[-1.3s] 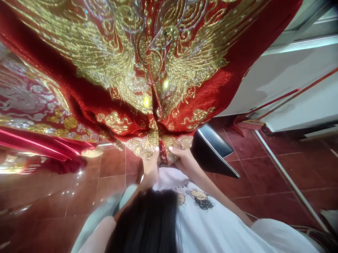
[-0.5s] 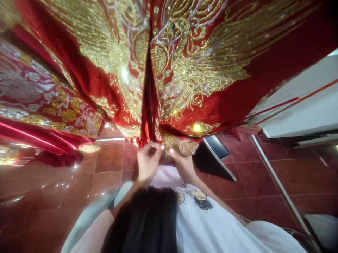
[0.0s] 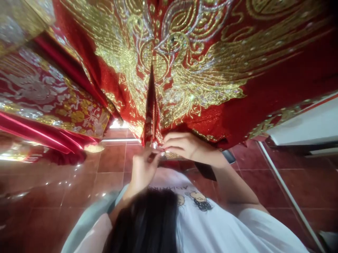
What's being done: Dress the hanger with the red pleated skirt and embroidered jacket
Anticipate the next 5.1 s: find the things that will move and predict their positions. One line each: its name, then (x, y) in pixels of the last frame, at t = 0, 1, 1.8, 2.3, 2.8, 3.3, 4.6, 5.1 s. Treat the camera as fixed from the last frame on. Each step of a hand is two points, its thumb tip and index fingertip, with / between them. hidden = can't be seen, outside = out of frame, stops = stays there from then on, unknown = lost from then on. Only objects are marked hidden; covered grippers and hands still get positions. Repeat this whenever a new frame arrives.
red jacket with gold phoenix embroidery: (161, 91) (162, 87) (162, 90) (163, 92) (163, 90) (165, 85) stops
left hand: (162, 152)/(162, 153) (164, 147)/(167, 146) (164, 149)/(161, 155) (163, 157)/(160, 157) (135, 135)/(139, 134) (145, 143)/(142, 149) (160, 146)/(150, 139) unknown
right hand: (164, 148)/(159, 152) (175, 146)/(167, 144) (158, 176)/(157, 174) (167, 154)/(167, 148) (168, 153)/(172, 145) (166, 149)/(169, 142) (165, 149)/(162, 147) unknown

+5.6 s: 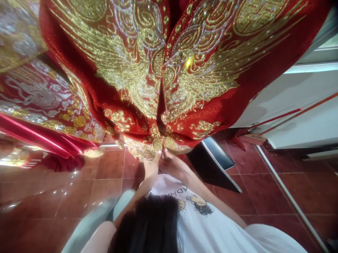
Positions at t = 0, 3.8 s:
left hand: (160, 150)/(155, 150) outside

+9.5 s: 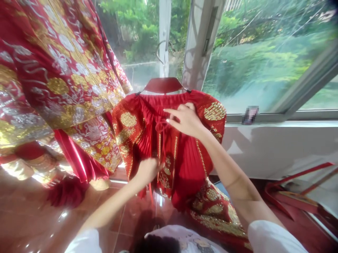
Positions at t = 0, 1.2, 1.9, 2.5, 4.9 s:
red pleated skirt: (169, 148) (170, 144) (170, 142) (170, 140) (165, 171)
left hand: (160, 162)/(157, 166) (164, 145)/(164, 142) (159, 143)/(162, 148) (160, 143)/(163, 148) (129, 132)/(127, 139)
right hand: (168, 119)/(164, 112) (162, 158)/(160, 158) (164, 145)/(165, 147) (166, 151)/(166, 155) (210, 107)/(201, 121)

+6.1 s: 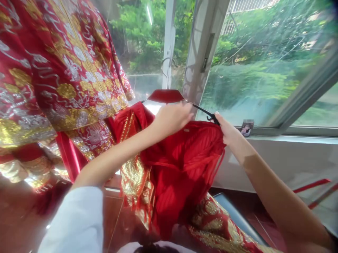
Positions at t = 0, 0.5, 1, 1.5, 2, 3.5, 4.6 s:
red pleated skirt: (169, 169) (181, 161) (170, 158) (171, 152) hidden (161, 156) (172, 155)
left hand: (188, 115)/(185, 117) (220, 92)/(201, 101) (190, 98)/(191, 103) (130, 110)/(130, 107) unknown
right hand: (211, 115)/(209, 121) (229, 116)/(225, 114) (190, 132)/(185, 126) (209, 104)/(203, 102) (173, 96)/(173, 99) (191, 92)/(185, 95) unknown

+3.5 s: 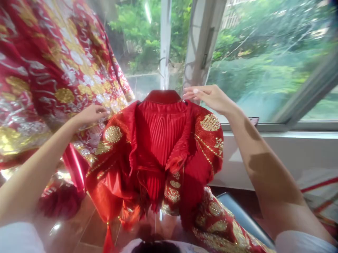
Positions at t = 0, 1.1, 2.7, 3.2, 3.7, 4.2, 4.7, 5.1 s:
red pleated skirt: (161, 158) (173, 156) (160, 156) (162, 152) (162, 151) (168, 150) (165, 161) (169, 152)
left hand: (114, 112)/(109, 114) (191, 97)/(180, 101) (136, 109)/(131, 114) (134, 104)/(122, 113) (127, 111)/(126, 117) (139, 156)/(138, 158) (184, 112)/(179, 112) (187, 98)/(188, 103)

